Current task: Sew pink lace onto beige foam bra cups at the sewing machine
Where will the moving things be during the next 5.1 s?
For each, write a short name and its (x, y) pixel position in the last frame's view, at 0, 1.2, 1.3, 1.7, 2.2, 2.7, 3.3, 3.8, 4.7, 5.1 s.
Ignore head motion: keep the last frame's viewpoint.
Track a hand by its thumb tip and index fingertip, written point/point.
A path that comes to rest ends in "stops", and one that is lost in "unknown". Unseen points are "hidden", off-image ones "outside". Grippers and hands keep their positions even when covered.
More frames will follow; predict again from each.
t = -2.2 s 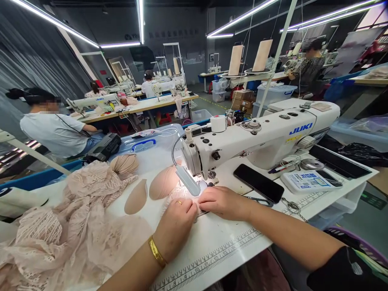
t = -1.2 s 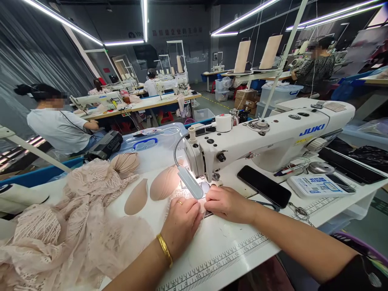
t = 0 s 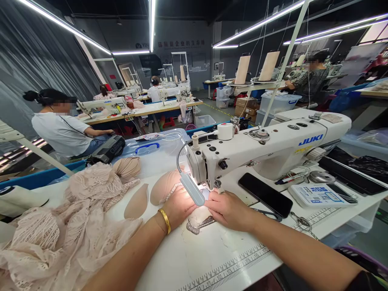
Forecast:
beige foam bra cup with pink lace: (182, 191) (187, 213) (185, 232) (186, 279) outside (204, 287) (209, 266) (211, 253) outside (216, 244)
left hand: (199, 202)/(199, 206) (183, 230)/(194, 224) (168, 233)/(177, 222) outside/(195, 281) outside/(193, 258) (187, 266)/(192, 245) (195, 248)/(198, 231) (198, 233)/(199, 223) unknown
right hand: (213, 207)/(210, 211) (198, 228)/(198, 206) (197, 238)/(198, 211) outside/(200, 265) (229, 260)/(209, 231) outside/(216, 227) (223, 262)/(221, 223) (225, 256)/(222, 219) (217, 254)/(203, 233) (212, 207)/(210, 218)

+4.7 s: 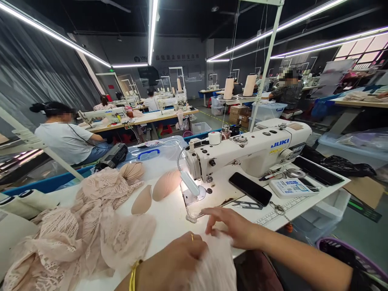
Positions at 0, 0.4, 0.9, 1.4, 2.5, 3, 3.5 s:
beige foam bra cup with pink lace: (215, 263) (210, 227) (213, 216) (213, 216) (205, 211) (201, 203) (200, 201)
right hand: (210, 230)/(199, 215) (207, 199)/(205, 209) (211, 195)/(206, 201) (213, 195)/(205, 199) (214, 200)/(216, 205) (213, 191)/(208, 194) (211, 194)/(205, 194)

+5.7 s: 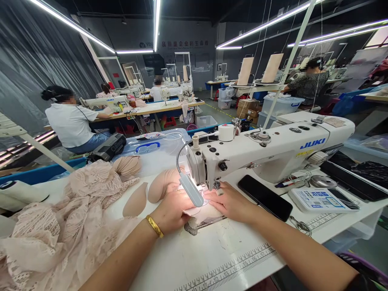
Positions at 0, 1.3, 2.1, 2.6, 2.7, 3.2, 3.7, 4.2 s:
beige foam bra cup with pink lace: (201, 209) (202, 207) (193, 202) (191, 203) (184, 197) (173, 187) stops
pink lace piece: (121, 238) (121, 238) (121, 238) (121, 238) (121, 238) (131, 260) (170, 280) outside
left hand: (185, 212)/(194, 213) (188, 211)/(197, 210) (196, 218)/(197, 221) (196, 206)/(198, 206) (198, 215)/(199, 213) outside/(153, 271) (162, 244)/(153, 254) (159, 255)/(155, 263)
right hand: (211, 200)/(208, 204) (213, 197)/(209, 200) (214, 210)/(217, 219) (213, 201)/(212, 207) (214, 202)/(212, 207) (204, 223)/(203, 229) (182, 258)/(180, 234) (185, 241)/(194, 251)

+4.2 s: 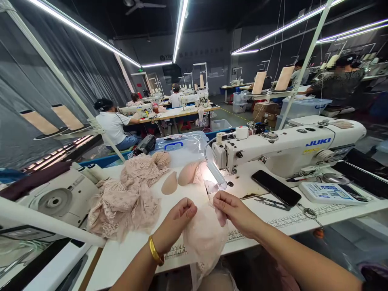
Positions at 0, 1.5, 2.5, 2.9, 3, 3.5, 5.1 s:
pink lace piece: (205, 234) (199, 192) (204, 185) (205, 184) (205, 183) (209, 184) (205, 211)
beige foam bra cup: (170, 184) (199, 194) (208, 193) (208, 191) (209, 191) (210, 188) (210, 213)
left hand: (196, 204)/(192, 212) (200, 205)/(198, 208) (216, 193)/(219, 195) (217, 193)/(221, 192) (217, 192)/(221, 192) (217, 187)/(220, 188) (197, 211)/(203, 209)
right hand: (213, 197)/(217, 207) (215, 198)/(209, 202) (228, 190)/(224, 197) (228, 192)/(223, 195) (228, 191)/(223, 194) (230, 188)/(226, 191) (224, 221)/(219, 201)

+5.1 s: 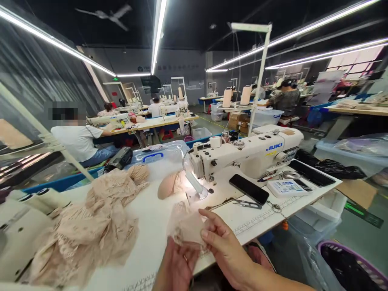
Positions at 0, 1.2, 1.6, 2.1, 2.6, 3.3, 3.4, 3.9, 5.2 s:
pink lace piece: (187, 226) (201, 234) (201, 231) (201, 230) (202, 228) (211, 228) (211, 228) (212, 226) (207, 214)
beige foam bra cup: (193, 228) (204, 234) (204, 232) (204, 230) (203, 226) (206, 211) (206, 211) (206, 209) (202, 203)
left hand: (177, 229)/(184, 224) (189, 213)/(195, 217) (190, 211)/(194, 216) (193, 212)/(196, 211) (210, 238)/(212, 228) (202, 223)/(199, 225) (202, 223)/(200, 226) (202, 220)/(199, 222) (191, 209)/(195, 215)
right hand: (203, 234)/(199, 214) (212, 230)/(209, 211) (213, 224)/(210, 209) (214, 221)/(212, 208) (215, 229)/(207, 204) (213, 196)/(208, 201) (213, 197)/(207, 201) (211, 196)/(205, 200) (212, 206)/(207, 213)

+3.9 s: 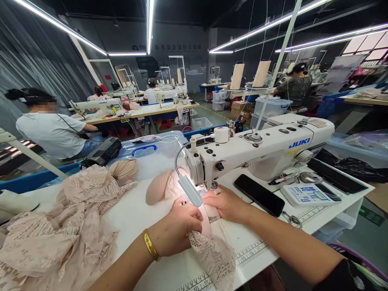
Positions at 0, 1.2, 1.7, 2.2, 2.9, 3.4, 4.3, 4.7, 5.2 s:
pink lace piece: (212, 247) (207, 231) (205, 219) (205, 209) (196, 203) (199, 205) stops
beige foam bra cup: (205, 221) (201, 215) (200, 209) (200, 204) (196, 203) (199, 207) (203, 210) stops
left hand: (200, 239)/(196, 242) (186, 222)/(190, 232) (187, 211)/(193, 219) unknown
right hand: (212, 203)/(204, 208) (214, 220)/(206, 229) (215, 211)/(209, 218) (217, 198)/(209, 199) (210, 215)/(198, 206) (217, 201)/(211, 204) (216, 203)/(203, 203) (216, 203)/(202, 201) (216, 197)/(213, 204)

